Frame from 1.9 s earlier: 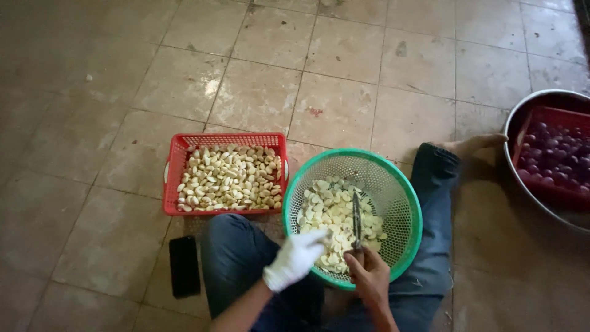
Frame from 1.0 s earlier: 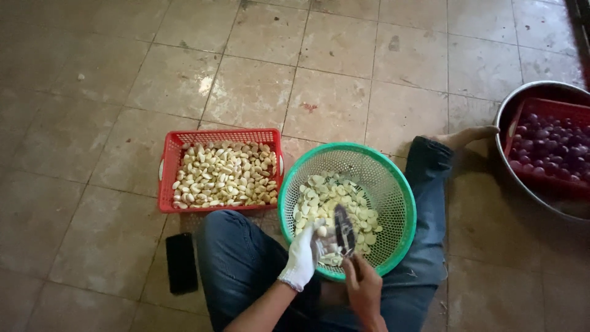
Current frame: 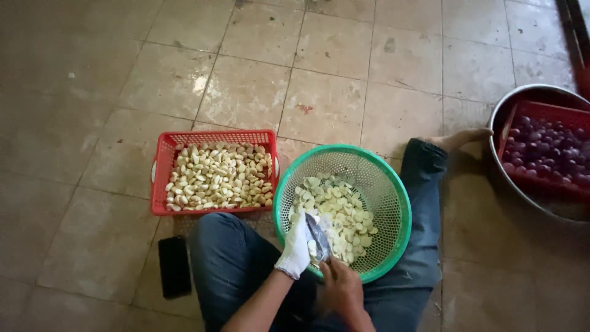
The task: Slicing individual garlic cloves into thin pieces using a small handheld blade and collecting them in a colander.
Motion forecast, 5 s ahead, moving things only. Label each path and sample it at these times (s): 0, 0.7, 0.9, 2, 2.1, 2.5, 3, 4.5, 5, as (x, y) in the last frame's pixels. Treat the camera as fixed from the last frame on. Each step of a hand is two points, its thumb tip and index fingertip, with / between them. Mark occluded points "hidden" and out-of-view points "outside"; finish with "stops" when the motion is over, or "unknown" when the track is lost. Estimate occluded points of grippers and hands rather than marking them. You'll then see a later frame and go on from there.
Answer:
handheld slicing blade: (319, 239) (322, 234) (327, 226) (339, 222) (340, 224) (351, 223) (355, 223) (340, 216) (335, 216)
left hand: (298, 212)/(310, 209) (303, 212)/(320, 208) (308, 214)/(325, 210) (321, 228)/(322, 218) (327, 236)/(320, 213) (330, 254)/(334, 242) (286, 194)/(287, 183) (333, 256)/(338, 246) (328, 251)/(338, 245)
right hand: (323, 268)/(328, 260) (329, 260)/(334, 254) (333, 252)/(339, 253) (343, 250)/(353, 239) (345, 251)/(355, 240) (357, 253)/(366, 242) (363, 256)/(370, 242) (341, 250)/(340, 244) (332, 255)/(340, 239)

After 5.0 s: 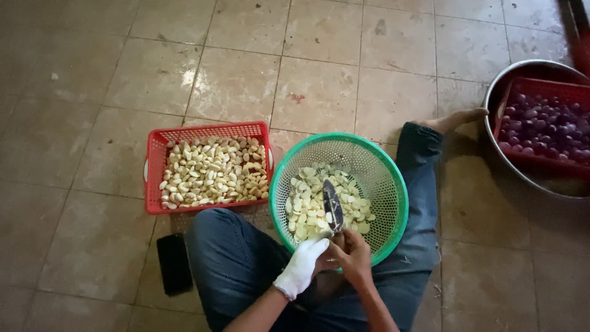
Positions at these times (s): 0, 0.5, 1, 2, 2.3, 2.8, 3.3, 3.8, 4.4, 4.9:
handheld slicing blade: (333, 207) (317, 239) (325, 223) (322, 227) (331, 213) (334, 212) (335, 207) (344, 215) (350, 215) (352, 213)
left hand: (326, 243)/(336, 236) (292, 216)/(309, 209) (302, 214)/(322, 209) (302, 205)/(318, 200) (307, 210)/(331, 207) (307, 209)/(333, 209) (340, 239)/(353, 220) (325, 242)/(333, 228) (247, 170)/(245, 171) (275, 190)/(280, 178)
right hand: (330, 246)/(338, 231) (327, 267)/(335, 254) (334, 250)/(338, 243) (330, 255)/(334, 250) (338, 240)/(345, 232) (343, 239)/(349, 231) (347, 242)/(354, 234) (352, 245)/(361, 232) (356, 242)/(366, 234) (353, 246)/(359, 239)

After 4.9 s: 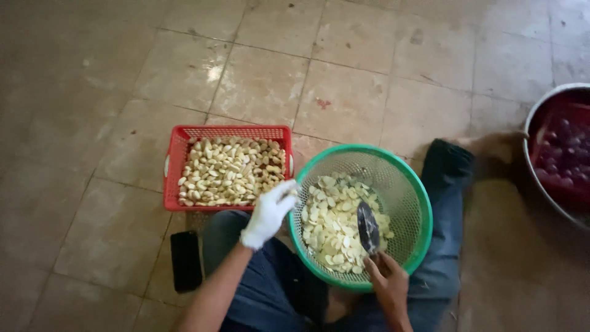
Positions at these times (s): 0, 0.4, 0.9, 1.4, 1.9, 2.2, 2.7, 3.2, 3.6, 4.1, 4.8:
handheld slicing blade: (369, 229) (347, 224) (352, 231) (345, 230) (341, 235) (347, 229) (335, 243) (343, 232) (352, 225) (363, 230) (370, 230)
peeled garlic clove: (294, 192) (339, 253) (338, 239) hidden hidden hidden hidden hidden hidden hidden hidden
left hand: (293, 199)/(299, 187) (334, 266)/(344, 245) (333, 236)/(344, 226) (318, 227)/(339, 224) (320, 227)/(338, 222) (321, 223)/(345, 222) (318, 215)/(333, 207) (321, 221)/(339, 219) (333, 238)/(338, 230) (334, 252)/(333, 248) (265, 173)/(267, 167)
right hand: (367, 263)/(374, 256) (339, 263)/(341, 260) (349, 266)/(351, 259) (348, 260)/(355, 265) (347, 266)/(351, 260) (352, 257)/(358, 258) (340, 274)/(346, 269) (350, 262)/(355, 260) (357, 253)/(369, 243) (368, 261)/(380, 248) (372, 264)/(385, 254)

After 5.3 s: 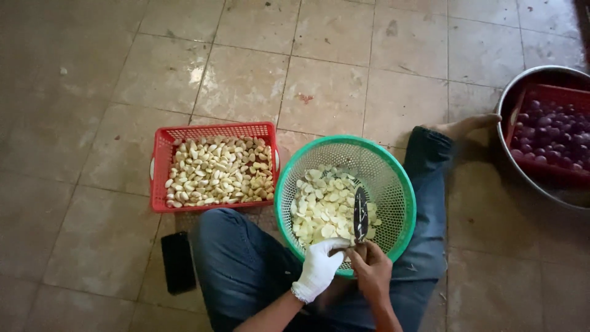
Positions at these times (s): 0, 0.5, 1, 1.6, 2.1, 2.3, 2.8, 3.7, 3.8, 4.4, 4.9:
handheld slicing blade: (360, 216) (342, 222) (331, 225) (317, 240) (326, 230) (332, 221) (329, 225) (326, 231) stops
peeled garlic clove: (351, 244) (331, 239) hidden hidden hidden hidden hidden hidden hidden hidden hidden
left hand: (343, 255)/(347, 244) (327, 229)/(338, 229) (310, 216)/(325, 209) (287, 203)/(320, 194) (303, 209)/(320, 205) (307, 215)/(328, 211) (310, 216)/(324, 209) (310, 214)/(323, 210) (311, 219)/(320, 220) (314, 218)/(324, 218) (315, 214)/(328, 211)
right hand: (351, 253)/(355, 244) (344, 257)/(346, 256) (339, 254)/(345, 245) (328, 270)/(331, 264) (335, 259)/(342, 249) (339, 248)/(348, 239) (336, 253)/(341, 246) stops

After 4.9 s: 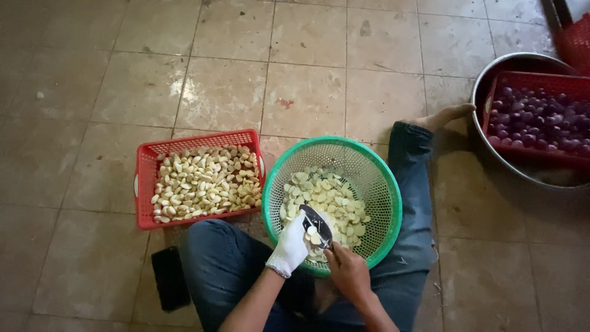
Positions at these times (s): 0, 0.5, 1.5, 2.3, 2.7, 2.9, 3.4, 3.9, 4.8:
handheld slicing blade: (317, 228) (321, 223) (335, 215) (345, 215) (350, 216) (349, 215) (341, 216) (322, 221) (315, 226)
peeled garlic clove: hidden hidden hidden hidden hidden hidden (291, 205) (316, 248) hidden
left hand: (301, 213)/(314, 209) (308, 215)/(315, 218) (312, 218)/(311, 202) (307, 242)/(304, 239) (244, 172)/(242, 173) (246, 172)/(242, 174) (288, 217)/(287, 198) (317, 245)/(327, 242) (300, 221)/(311, 224)
right hand: (327, 253)/(332, 245) (333, 247)/(341, 234) (341, 245)/(352, 234) (351, 246)/(359, 234) (353, 245)/(363, 236) (352, 245)/(363, 235) (337, 252)/(345, 248) (324, 260)/(328, 241) (326, 254)/(330, 242)

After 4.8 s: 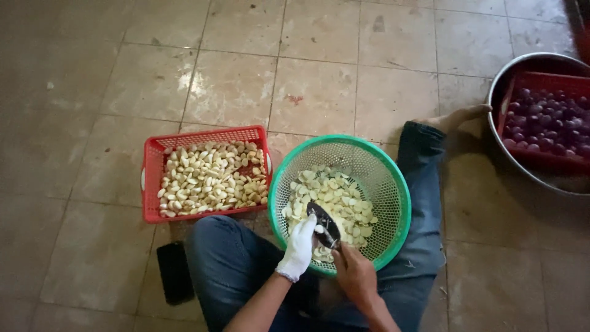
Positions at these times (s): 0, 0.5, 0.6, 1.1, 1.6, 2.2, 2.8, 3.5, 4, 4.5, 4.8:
handheld slicing blade: (324, 226) (323, 225) (324, 226) (326, 225) (325, 225) (341, 214) (355, 216) (359, 214) (342, 209) (337, 223) (318, 238)
peeled garlic clove: hidden hidden hidden hidden hidden hidden hidden (263, 171) (327, 240) (317, 231) hidden
left hand: (310, 220)/(321, 224) (316, 235)/(313, 213) (310, 216)/(319, 228) (311, 217)/(319, 221) (310, 214)/(319, 220) (332, 242)/(326, 243) (252, 169)/(248, 174) (261, 175)/(262, 171) (321, 249)/(326, 236) (310, 227)/(319, 217) (303, 237)/(305, 224)
right hand: (335, 255)/(340, 243) (333, 254)/(337, 243) (335, 253)/(342, 241) (336, 252)/(344, 240) (336, 254)/(342, 241) (353, 241)/(360, 229) (360, 244)/(370, 234) (360, 247)/(371, 237) (328, 246)/(333, 240) (335, 257)/(340, 249) (331, 266)/(338, 251)

